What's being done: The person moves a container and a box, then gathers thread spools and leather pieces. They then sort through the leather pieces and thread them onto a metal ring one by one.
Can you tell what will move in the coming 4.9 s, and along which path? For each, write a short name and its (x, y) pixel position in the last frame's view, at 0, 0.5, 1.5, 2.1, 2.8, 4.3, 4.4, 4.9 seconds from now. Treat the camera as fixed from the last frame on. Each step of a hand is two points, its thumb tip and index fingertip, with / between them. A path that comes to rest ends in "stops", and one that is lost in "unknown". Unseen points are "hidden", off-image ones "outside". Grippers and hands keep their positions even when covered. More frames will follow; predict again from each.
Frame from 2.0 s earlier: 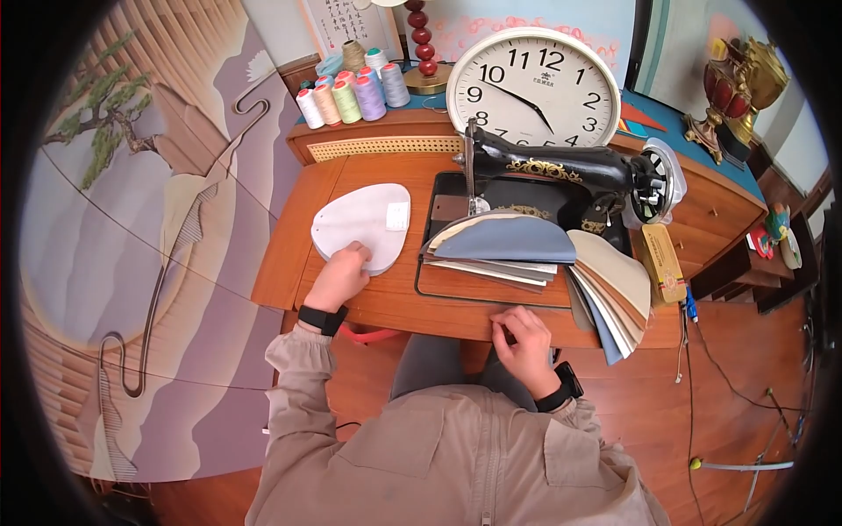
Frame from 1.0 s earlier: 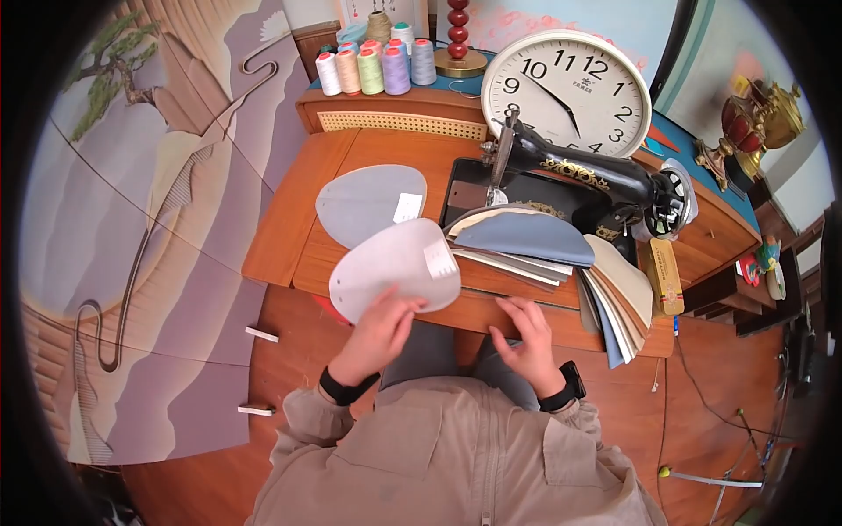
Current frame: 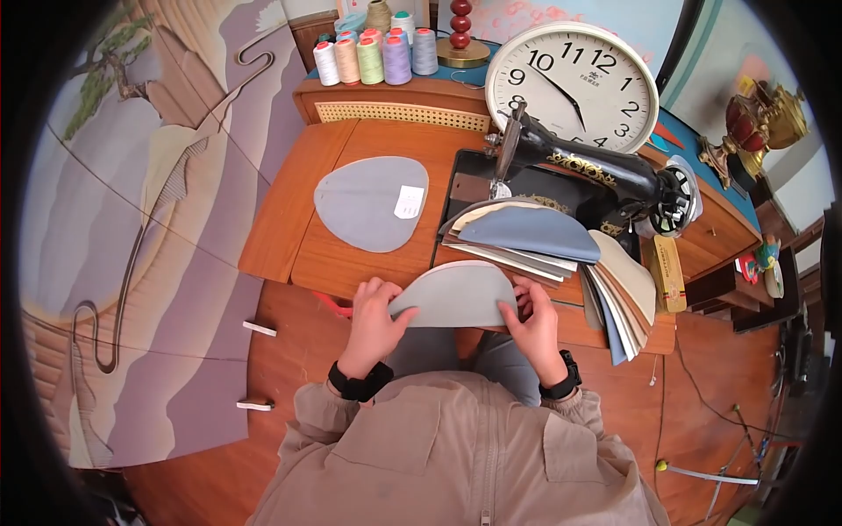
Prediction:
light gray leather piece: (454, 296) (536, 223) (525, 233) (525, 233) (525, 233) hidden hidden hidden
navy leather piece with gray back: (372, 204) (372, 204) (375, 197) (402, 287) (503, 314) (530, 235) stops
left hand: (409, 309)/(400, 296) (493, 228)/(487, 217) (392, 242)/(390, 227) (441, 327)/(438, 320) (443, 337)/(450, 329) (446, 231)/(441, 209) (415, 246)/(407, 229) (389, 249)/(387, 242)
right hand: (502, 307)/(516, 280) (538, 302)/(542, 284) (525, 307)/(530, 290) (493, 325)/(494, 290) (551, 341)/(547, 326) (556, 310)/(558, 296) stops

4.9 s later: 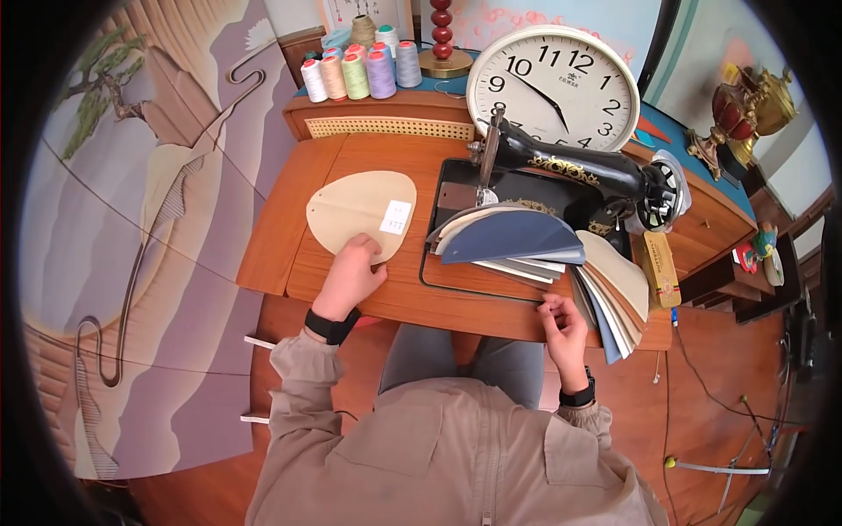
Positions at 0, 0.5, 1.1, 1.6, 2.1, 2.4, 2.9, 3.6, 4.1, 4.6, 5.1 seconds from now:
beige leather piece: (360, 216) (387, 267) (503, 328) (518, 326) (490, 304) (484, 306) (507, 312) (515, 228) stops
left hand: (379, 259)/(376, 253) (412, 306)/(410, 306) (471, 375)/(480, 332) (464, 356)/(482, 340) (423, 332)/(418, 330) (420, 331)/(409, 325) (482, 324)/(503, 311) (452, 240)/(453, 228) (465, 253)/(464, 236) (447, 152)/(436, 129) (455, 112)/(456, 104)
right hand: (543, 308)/(544, 297) (530, 314)/(533, 300) (541, 332)/(539, 313) (557, 334)/(556, 315) (542, 319)/(545, 317) (538, 305)/(544, 303) (531, 317)/(547, 289) (576, 282)/(587, 263) (539, 308)/(539, 302) (536, 310)/(537, 305) (531, 311)/(537, 301)

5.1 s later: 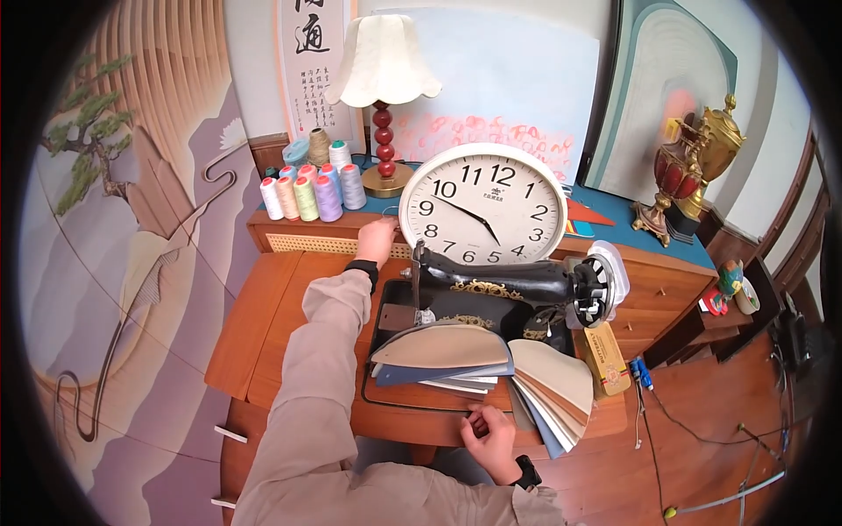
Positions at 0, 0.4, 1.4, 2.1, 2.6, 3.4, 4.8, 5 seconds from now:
beige leather piece: (441, 347) (441, 347) (441, 347) (441, 347) (444, 343) (447, 444) (418, 441) (401, 445)
metal ring: (393, 217) (371, 245) (409, 427) (362, 424) (314, 414) (382, 419) (398, 417) (391, 417)
left hand: (395, 233)/(396, 224) (370, 248)/(369, 246) (397, 455)/(389, 447) (352, 435)/(365, 442) (325, 415)/(338, 421) (357, 433)/(374, 452) (378, 409)/(387, 435) (365, 411)/(378, 435)
right hand: (465, 420)/(471, 411) (464, 420)/(472, 411) (418, 443)/(411, 433) (383, 415)/(378, 401) (405, 362)/(403, 353) (464, 429)/(461, 421) (430, 446)/(431, 435) (407, 455)/(408, 447)

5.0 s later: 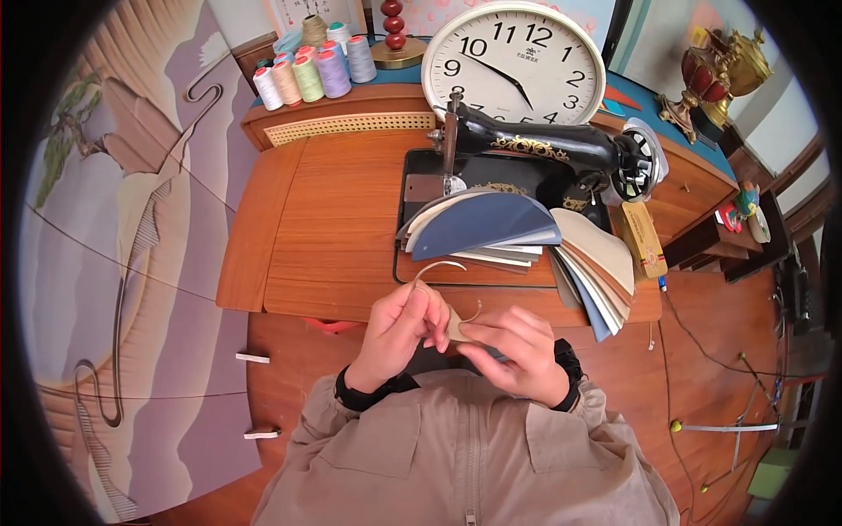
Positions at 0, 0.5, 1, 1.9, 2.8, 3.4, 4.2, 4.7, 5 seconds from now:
navy leather piece with gray back: (484, 224) (484, 224) (484, 224) (484, 224) (484, 224) (484, 224) (484, 224) (472, 264) (484, 281)
beige leather piece: (457, 329) (447, 344) (420, 350) (410, 331) (391, 349) (402, 352) (388, 327) (421, 334) (434, 349)
metal ring: (446, 292) (432, 314) (416, 333) (406, 322) (390, 313) (399, 315) (364, 300) (413, 289) (445, 301)
left hand: (415, 287)/(431, 318) (421, 321)/(439, 331) (412, 357)/(431, 335) (409, 349)/(412, 313) (379, 336)/(405, 347) (397, 331)/(412, 337) (364, 306)/(378, 298) (400, 297)/(418, 302) (424, 298)/(435, 307)
right hand: (468, 340)/(471, 328) (459, 330)/(458, 325) (451, 303)/(450, 300) (442, 297)/(437, 295) (417, 311)/(418, 310) (430, 312)/(431, 310) (430, 261)/(428, 243) (469, 287)/(467, 275) (484, 313)/(480, 298)

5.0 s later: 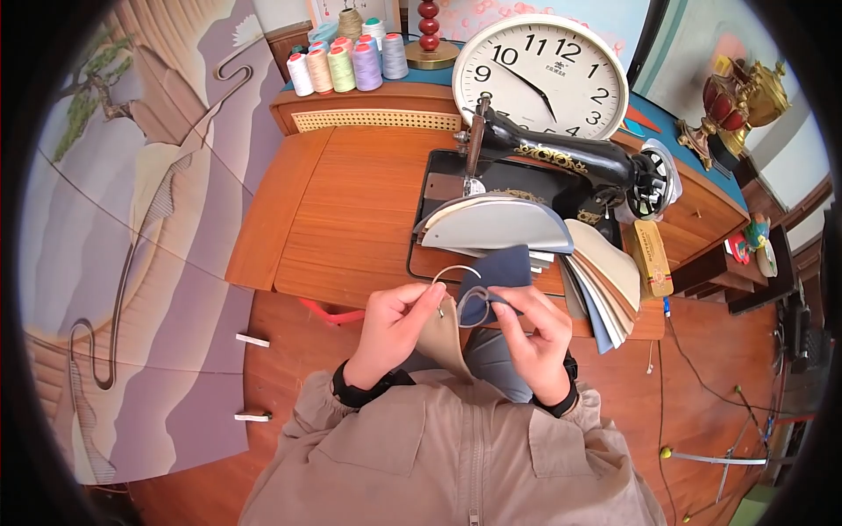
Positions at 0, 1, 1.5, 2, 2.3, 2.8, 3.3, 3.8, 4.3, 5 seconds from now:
light gray leather piece: (497, 226) (497, 226) (497, 226) (497, 226) (497, 226) (497, 226) (503, 224) (489, 270) (501, 337) (493, 336)
navy leather piece with gray back: (496, 280) (495, 353) (467, 351) (416, 358) (399, 350) (399, 345) (391, 346) (444, 365) (475, 371) (491, 351)
beige leather piece: (443, 338) (462, 341) (434, 339) (392, 353) (375, 347) (380, 350) (369, 344) (419, 356) (441, 362) (467, 354)
metal ring: (458, 293) (464, 282) (438, 316) (410, 308) (379, 305) (371, 302) (353, 290) (426, 306) (456, 308) (462, 311)
left hand: (438, 287)/(447, 299) (437, 281)/(454, 290) (440, 324)/(452, 293) (391, 325)/(403, 319) (381, 312)/(389, 325) (392, 322)/(391, 322) (367, 296)/(376, 310) (433, 321)/(438, 339) (466, 315)/(459, 343) (464, 309)/(486, 294)
right hand: (495, 307)/(493, 292) (486, 322)/(486, 313) (468, 321)/(472, 313) (429, 300)/(430, 299) (409, 291)/(410, 293) (408, 273)/(406, 278) (447, 241)/(448, 228) (485, 288)/(480, 279) (513, 312)/(504, 302) (496, 314)/(495, 310)

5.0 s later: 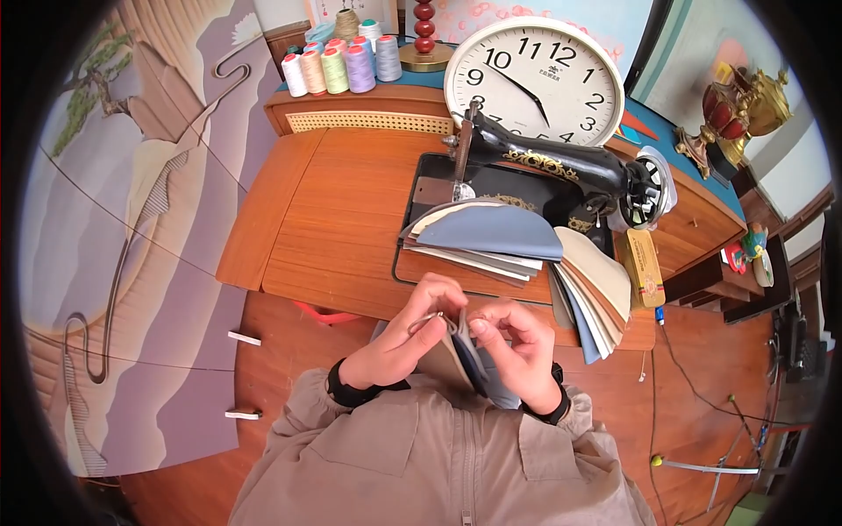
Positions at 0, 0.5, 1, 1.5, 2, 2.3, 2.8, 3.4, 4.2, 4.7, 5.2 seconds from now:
light gray leather piece: (474, 345) (440, 360) (393, 340) (409, 343) (426, 350) (430, 346) (425, 352) (431, 355) (395, 346) (389, 343) (422, 355)
navy leather piece with gray back: (467, 362) (424, 360) (377, 340) (394, 343) (420, 351) (426, 348) (421, 354) (424, 355) (378, 345) (372, 343) (411, 356)
beige leather piece: (443, 363) (406, 358) (359, 341) (371, 343) (396, 348) (402, 345) (399, 351) (403, 350) (364, 344) (355, 341) (393, 352)
metal ring: (439, 320) (398, 321) (372, 286) (400, 292) (412, 316) (429, 315) (433, 331) (430, 321) (379, 295) (367, 302) (424, 310)
light blue leather piece: (491, 231) (491, 231) (488, 230) (465, 254) (484, 285) (470, 317) (469, 339) (459, 331) (415, 351) (410, 347) (437, 363)
cream leather piece: (437, 217) (437, 217) (437, 217) (437, 217) (437, 217) (437, 217) (437, 217) (437, 217) (437, 217) (485, 222) (453, 292)
left hand: (440, 319)/(464, 304) (391, 335)/(426, 329) (351, 300)/(371, 301) (376, 294)/(398, 303) (404, 299)/(423, 309) (416, 294)/(433, 307) (420, 308)/(433, 324) (407, 309)/(423, 320) (368, 317)/(388, 314) (360, 302)/(379, 307) (411, 313)/(430, 320)
right hand: (475, 324)/(474, 320) (435, 313)/(433, 313) (420, 245)/(422, 235) (433, 272)/(432, 265) (471, 309)/(461, 285) (489, 328)/(477, 298) (477, 327)/(469, 308) (450, 317)/(451, 312) (390, 288)/(389, 291) (439, 232)/(442, 227) (454, 297)/(450, 285)

